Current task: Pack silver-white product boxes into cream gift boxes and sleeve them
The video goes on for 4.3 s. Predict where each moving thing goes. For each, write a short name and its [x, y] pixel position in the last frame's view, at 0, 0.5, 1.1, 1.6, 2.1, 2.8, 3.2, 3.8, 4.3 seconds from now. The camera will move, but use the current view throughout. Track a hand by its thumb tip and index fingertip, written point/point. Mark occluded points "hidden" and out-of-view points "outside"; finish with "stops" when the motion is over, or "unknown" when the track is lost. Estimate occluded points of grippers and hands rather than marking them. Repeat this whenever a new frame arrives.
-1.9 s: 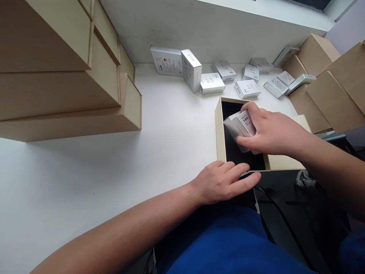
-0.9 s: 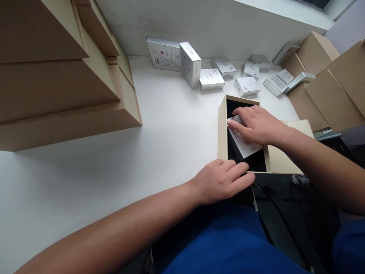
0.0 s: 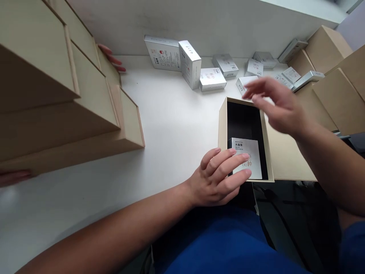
silver-white product box: [213, 79] [209, 78] [174, 118] [174, 118] [174, 118] [181, 140] [198, 88] [244, 134] [239, 132]
silver-white product box: [190, 64] [190, 64] [190, 64] [187, 69] [187, 88] [186, 116] [232, 48] [254, 117] [243, 107]
left hand: [237, 178]/[245, 176] [242, 187]/[244, 180] [242, 186]/[247, 167] [232, 167]/[227, 145] [237, 175]/[238, 159] [244, 184]/[241, 147] [242, 183]/[239, 147] [240, 180]/[239, 148] [239, 179]/[238, 150]
right hand: [251, 95]/[236, 87] [213, 93]/[213, 71] [190, 95]/[180, 69] [175, 74]/[186, 60] unknown

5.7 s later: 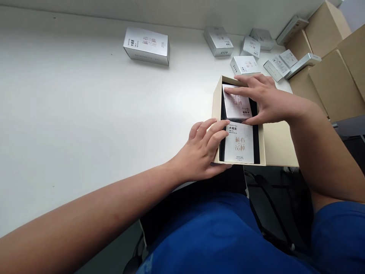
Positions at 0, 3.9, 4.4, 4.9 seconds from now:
cream gift box: [240, 123] [225, 109] [45, 141] outside
left hand: [230, 165]/[232, 136] [217, 138]/[197, 97] unknown
right hand: [240, 126]/[224, 94] [228, 140]/[221, 103] [151, 154]/[117, 132] [175, 96]/[164, 80]

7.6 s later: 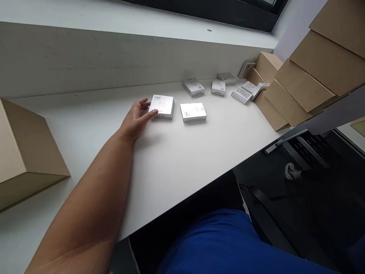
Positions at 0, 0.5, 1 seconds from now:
left hand: [160, 112]/[147, 100] [161, 111]/[131, 90] [169, 118]/[147, 92]

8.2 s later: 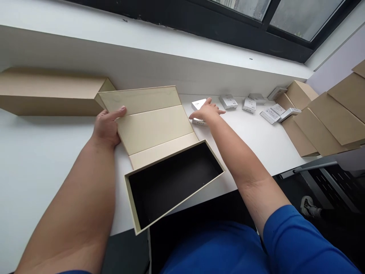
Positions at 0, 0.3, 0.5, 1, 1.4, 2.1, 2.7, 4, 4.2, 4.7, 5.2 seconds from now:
silver-white product box: [199, 121] [214, 123] [220, 122] [194, 176] hidden hidden hidden hidden hidden hidden hidden
silver-white product box: [200, 107] [213, 116] [219, 114] [190, 163] [193, 166] [216, 147] [211, 162] stops
cream gift box: [171, 179] [172, 179] [172, 179] [164, 183] [170, 173] [174, 171] [173, 178] [175, 182] [176, 180] [181, 173] [183, 170]
silver-white product box: [249, 105] [249, 105] [249, 105] [249, 105] [249, 105] [249, 105] [249, 105] [230, 96] [229, 97] [231, 96] [224, 106]
silver-white product box: [228, 102] [228, 102] [228, 102] [228, 102] [228, 102] [228, 102] [228, 102] [228, 102] [224, 101] [226, 101] [219, 111]
left hand: [131, 109]/[126, 106] [131, 109]/[128, 103] [133, 110]/[128, 103] [132, 112]/[126, 104] [135, 115]/[127, 109] [138, 115]/[131, 111] [138, 114]/[129, 112] [142, 114]/[132, 110] [141, 115]/[129, 112] [140, 115]/[129, 113] [138, 115]/[133, 104]
right hand: [191, 120]/[207, 103] [206, 125]/[209, 110] [219, 127]/[220, 105] [206, 176]/[188, 157] [204, 172]/[187, 156] [190, 175]/[192, 170] [248, 110]/[253, 110] [225, 102]/[233, 97] [224, 104]/[232, 97] [226, 101]/[234, 100] [218, 116]/[228, 106]

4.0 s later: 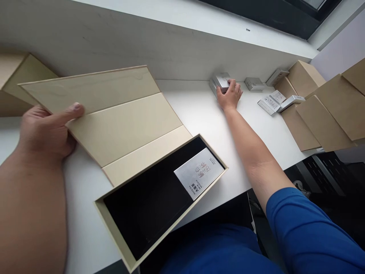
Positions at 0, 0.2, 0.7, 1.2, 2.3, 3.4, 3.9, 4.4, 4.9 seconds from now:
cream gift box: [159, 194] [160, 191] [167, 181] [169, 176] [165, 178] [169, 179] [164, 177] [163, 178] [168, 182]
silver-white product box: [223, 81] [222, 82] [224, 81] [216, 95] [215, 95] [198, 99] [152, 205] stops
silver-white product box: [216, 87] [216, 88] [217, 89] [209, 103] [205, 104] [165, 114] [172, 145] [176, 167] [180, 183]
left hand: [95, 110]/[80, 105] [94, 112]/[76, 108] [92, 113]/[75, 109] [90, 113]/[80, 95] [96, 111]/[80, 103] [96, 112]/[82, 103] [96, 113]/[82, 102] [94, 113]/[77, 105] [93, 115]/[81, 98]
right hand: [218, 89]/[227, 82] [216, 92]/[226, 83] [219, 87]/[228, 86] [209, 107]/[221, 95] [208, 106]/[219, 91] [184, 138]/[193, 92] [178, 209]/[147, 210] [172, 215]/[138, 179] [196, 122]/[194, 115]

